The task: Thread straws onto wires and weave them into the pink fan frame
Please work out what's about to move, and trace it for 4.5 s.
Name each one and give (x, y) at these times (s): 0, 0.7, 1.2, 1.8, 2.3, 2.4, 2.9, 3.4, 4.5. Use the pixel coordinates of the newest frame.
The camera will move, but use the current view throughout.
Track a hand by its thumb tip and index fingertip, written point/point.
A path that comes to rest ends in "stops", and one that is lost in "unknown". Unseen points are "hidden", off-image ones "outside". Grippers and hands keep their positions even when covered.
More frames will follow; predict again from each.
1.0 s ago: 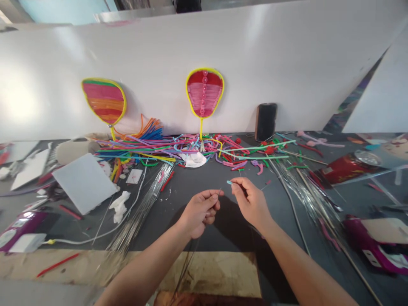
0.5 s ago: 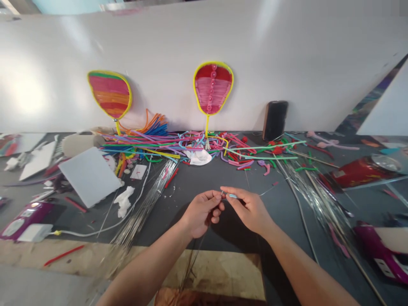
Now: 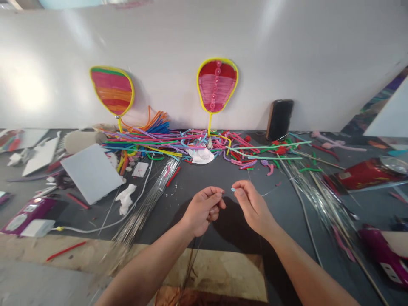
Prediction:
light blue straw: (233, 190) (223, 194) stops
right hand: (237, 191)/(233, 188) (229, 195)/(229, 198) (228, 196)/(226, 195) (231, 196)/(227, 196) (230, 197)/(225, 199) (230, 196)/(227, 199) (230, 195)/(226, 194) (231, 194)/(228, 195) (228, 196)/(226, 200)

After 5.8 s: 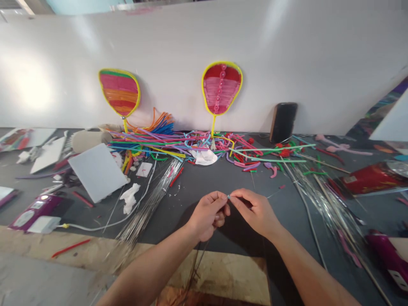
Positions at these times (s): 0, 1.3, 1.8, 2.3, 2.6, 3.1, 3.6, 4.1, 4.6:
light blue straw: (229, 196) (233, 204) (233, 207) (234, 197) (233, 195) (231, 195) (241, 189) (249, 185) (253, 197)
small bunch of thin metal wires: (201, 253) (207, 252) (206, 254) (201, 259) (198, 260) (196, 260) (194, 265) (203, 232) (199, 269)
left hand: (229, 195)/(224, 203) (233, 206)/(229, 209) (233, 209)/(230, 212) (234, 206)/(233, 197) (230, 203)/(235, 198) (227, 197)/(233, 195) (238, 193)/(240, 189) (251, 187)/(248, 185) (257, 198)/(250, 201)
right hand: (233, 199)/(229, 200) (235, 200)/(228, 202) (236, 204)/(232, 209) (236, 196)/(234, 199) (236, 194)/(233, 199) (235, 192)/(229, 193) (243, 188)/(239, 190) (252, 184)/(246, 185) (256, 197)/(247, 194)

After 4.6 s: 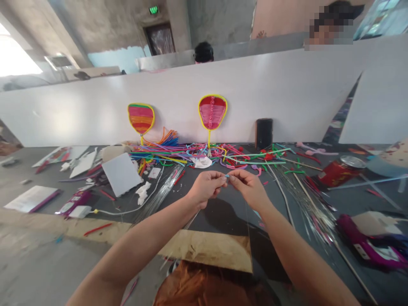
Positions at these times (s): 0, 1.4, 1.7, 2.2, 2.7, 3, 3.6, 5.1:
light blue straw: (228, 178) (251, 216) (251, 217) (248, 212) (253, 209) (265, 214) (259, 213) (248, 211)
small bunch of thin metal wires: (190, 224) (193, 243) (191, 238) (198, 237) (207, 230) (206, 229) (207, 231) (198, 230)
left hand: (229, 177)/(227, 181) (230, 192)/(228, 193) (225, 185)/(226, 192) (226, 181)/(226, 186) (230, 194)/(230, 195) (233, 198)/(231, 202) (233, 188)/(233, 195) (229, 189)/(228, 187)
right hand: (229, 177)/(226, 178) (226, 186)/(226, 190) (225, 183)/(224, 187) (228, 183)/(223, 181) (234, 190)/(231, 192) (235, 195)/(232, 196) (235, 187)/(234, 192) (232, 186)/(229, 184)

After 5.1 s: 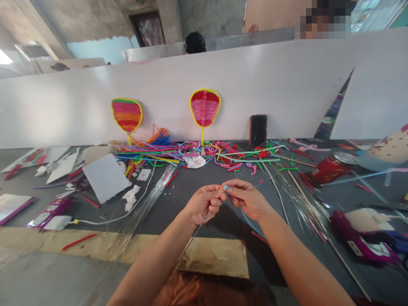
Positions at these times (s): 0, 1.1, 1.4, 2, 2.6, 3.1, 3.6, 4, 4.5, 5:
light blue straw: (245, 217) (243, 217) (243, 216) (243, 216) (250, 209) (202, 180) (224, 205) (219, 207) (199, 187) (195, 208)
small bunch of thin metal wires: (191, 241) (194, 245) (194, 247) (202, 243) (219, 218) (211, 221) (207, 214) (208, 215) (205, 212) (195, 216)
left hand: (224, 193)/(223, 191) (223, 190)/(230, 179) (224, 188)/(227, 179) (229, 189)/(231, 179) (217, 167)/(219, 166) (203, 179)/(201, 181) (202, 179)/(201, 183) (202, 179)/(202, 183) (191, 171)/(190, 174) (183, 166)/(183, 173)
right hand: (227, 189)/(224, 187) (228, 182)/(228, 185) (226, 183)/(227, 186) (228, 182)/(229, 188) (217, 171)/(221, 179) (200, 181)/(203, 187) (203, 183)/(204, 187) (200, 185)/(204, 191) (201, 186)/(201, 188) (196, 210)/(188, 202)

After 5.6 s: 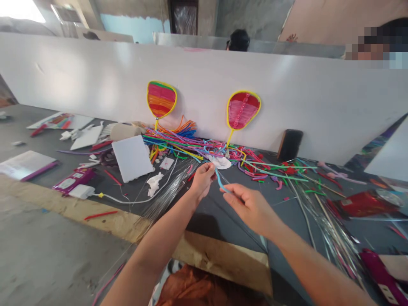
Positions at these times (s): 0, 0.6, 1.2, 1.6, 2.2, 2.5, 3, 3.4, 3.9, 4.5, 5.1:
light blue straw: (222, 187) (236, 161) (212, 191) (247, 155) (222, 188) (217, 185) (240, 171) (228, 190) (227, 178) (228, 174) (227, 180)
small bunch of thin metal wires: (245, 223) (247, 209) (242, 190) (234, 190) (236, 181) (235, 188) (248, 204) (241, 217) stops
left hand: (218, 164)/(214, 170) (220, 165)/(215, 166) (213, 161)/(209, 167) (222, 166)/(217, 170) (216, 163)/(211, 167) (219, 163)/(215, 168) (220, 165)/(217, 165) (221, 167)/(217, 168) (228, 171)/(224, 175) (225, 168)/(226, 171) (229, 171)/(225, 178)
right hand: (225, 194)/(220, 192) (240, 157)/(238, 163) (212, 206)/(212, 214) (251, 157)/(248, 165) (224, 199)/(222, 205) (220, 197)/(220, 207) (245, 170)/(243, 178) (231, 195)/(227, 196) (230, 177)/(229, 174) (229, 177)/(227, 184) (227, 180)/(225, 189)

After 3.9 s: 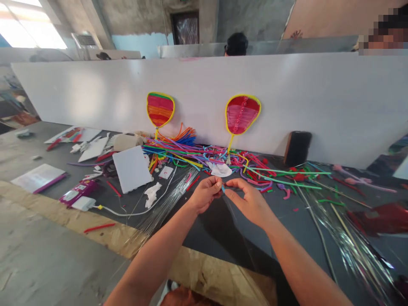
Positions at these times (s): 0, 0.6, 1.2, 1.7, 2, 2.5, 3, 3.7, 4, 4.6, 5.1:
small bunch of thin metal wires: (240, 229) (240, 229) (240, 232) (236, 233) (234, 233) (234, 235) (234, 236) (231, 234) (239, 235) (248, 240) (245, 238)
right hand: (227, 189)/(227, 185) (226, 189)/(224, 196) (224, 192)/(223, 201) (224, 193)/(220, 201) (223, 194)/(221, 203) (225, 194)/(224, 203) (229, 195)/(229, 199) (224, 191)/(225, 198) stops

